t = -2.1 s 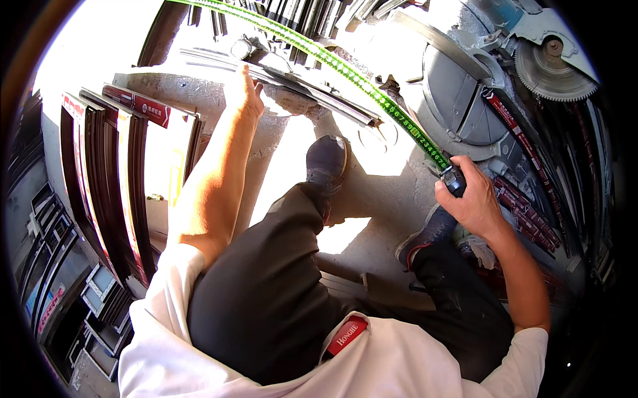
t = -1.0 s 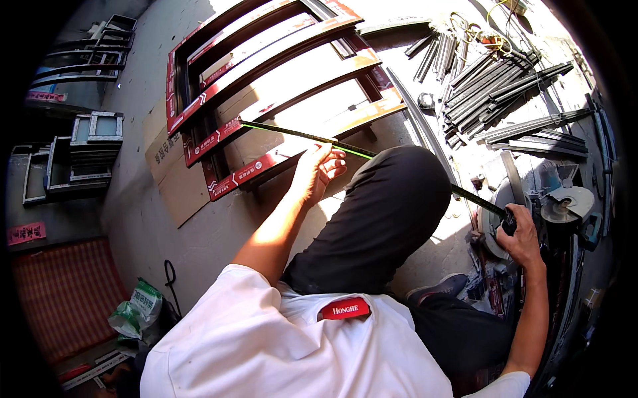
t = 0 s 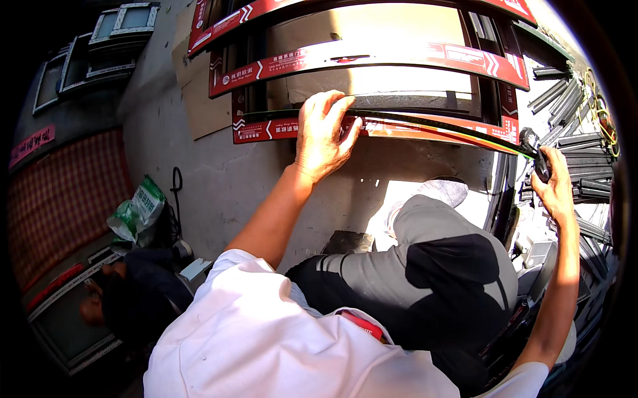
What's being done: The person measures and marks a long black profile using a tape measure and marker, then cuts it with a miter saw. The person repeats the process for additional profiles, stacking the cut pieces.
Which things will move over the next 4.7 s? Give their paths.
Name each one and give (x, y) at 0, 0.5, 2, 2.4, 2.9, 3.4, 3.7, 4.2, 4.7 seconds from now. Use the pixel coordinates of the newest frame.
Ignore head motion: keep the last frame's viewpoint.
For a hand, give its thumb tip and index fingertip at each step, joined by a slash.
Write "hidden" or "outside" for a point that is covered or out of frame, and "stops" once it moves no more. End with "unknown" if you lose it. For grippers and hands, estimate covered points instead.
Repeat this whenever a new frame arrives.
black tape measure with green blade: (541, 165) (541, 154) (537, 137) (536, 135) (540, 137) (575, 134) (579, 110) (560, 90) (554, 79)
left hand: (357, 119)/(353, 101) (351, 113)/(351, 109) (333, 104)/(334, 104) (333, 103)/(333, 105) (334, 103)/(333, 104) (329, 84)/(331, 78) (342, 45)/(347, 39) (325, 45)/(330, 39) (314, 44)/(315, 42)
right hand: (540, 175)/(544, 148) (542, 166)/(544, 141) (531, 144)/(535, 119) (530, 144)/(534, 119) (536, 146)/(538, 120) (564, 142)/(567, 115) (572, 124)/(572, 98) (556, 106)/(554, 81) (547, 89)/(546, 65)

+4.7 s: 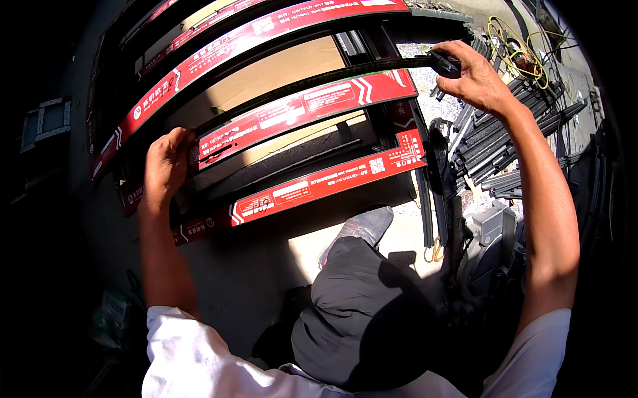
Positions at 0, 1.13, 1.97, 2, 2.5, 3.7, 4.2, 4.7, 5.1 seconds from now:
black tape measure with green blade: (446, 64) (443, 62) (443, 62) (443, 62) (444, 62) (466, 127) (452, 129) (444, 123) (444, 125)
left hand: (189, 138)/(190, 135) (186, 135)/(187, 136) (188, 135)/(188, 134) (187, 135)/(188, 134) (186, 136)/(187, 135) (234, 189)/(234, 186) (233, 186)/(237, 179) (224, 184)/(227, 181) (222, 186)/(226, 183)
right hand: (442, 76)/(435, 48) (439, 74)/(434, 47) (439, 76)/(433, 47) (439, 76)/(433, 47) (439, 75)/(434, 47) (466, 137)/(461, 110) (456, 138)/(449, 114) (441, 135)/(437, 108) (442, 135)/(438, 109)

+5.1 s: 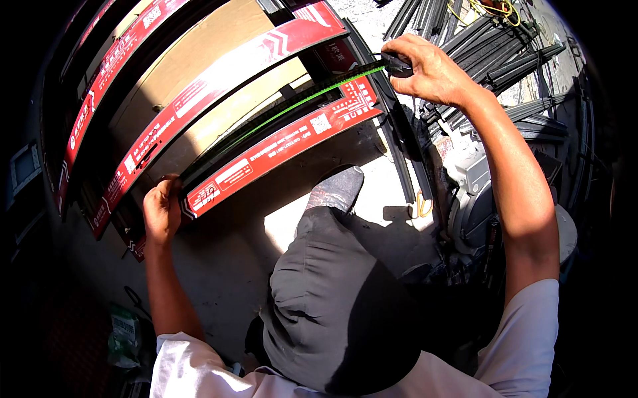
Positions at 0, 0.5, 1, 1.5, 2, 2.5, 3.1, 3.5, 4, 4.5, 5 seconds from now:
black tape measure with green blade: (397, 65) (398, 67) (400, 70) (409, 64) (420, 6) (402, 1) outside outside stops
left hand: (176, 184)/(179, 180) (175, 185)/(178, 182) (176, 185)/(178, 182) (169, 189)/(172, 185) (129, 154)/(128, 147) (137, 135)/(137, 132) (127, 148)/(129, 143) (126, 145)/(127, 146) (124, 148)/(126, 144) (126, 146)/(128, 143) (126, 146)/(126, 148)
right hand: (399, 77)/(389, 49) (396, 79)/(388, 52) (398, 83)/(389, 54) (408, 77)/(398, 48) (424, 25)/outside (416, 18)/outside (386, 14)/outside (378, 8)/outside (377, 9)/outside (377, 8)/outside (373, 11)/outside

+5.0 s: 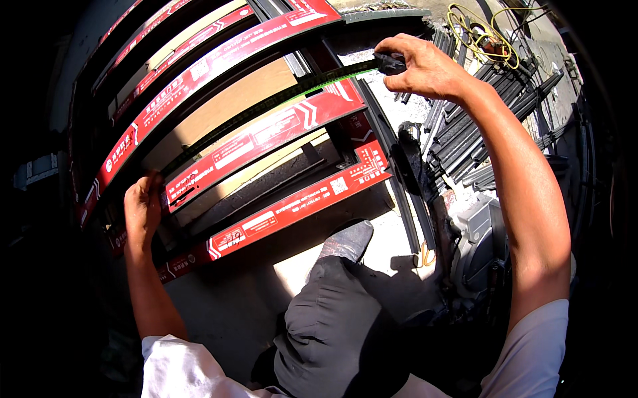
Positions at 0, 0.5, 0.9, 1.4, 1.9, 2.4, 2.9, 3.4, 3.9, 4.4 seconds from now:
black tape measure with green blade: (391, 63) (390, 64) (391, 64) (392, 63) (391, 62) (376, 64) (362, 69) (383, 46) outside outside
left hand: (157, 179)/(157, 181) (158, 178)/(157, 183) (158, 178)/(157, 183) (158, 179)/(160, 181) (160, 178)/(162, 177) (158, 180)/(161, 181) (160, 180)/(161, 179) (147, 178)/(145, 178) (127, 121)/(127, 119) (124, 131)/(124, 127)
right hand: (387, 80)/(379, 49) (388, 82)/(380, 49) (391, 79)/(381, 49) (389, 81)/(381, 52) (388, 75)/(382, 51) (370, 79)/(367, 57) (352, 90)/(354, 61) (383, 60)/(379, 40) (364, 4)/outside outside

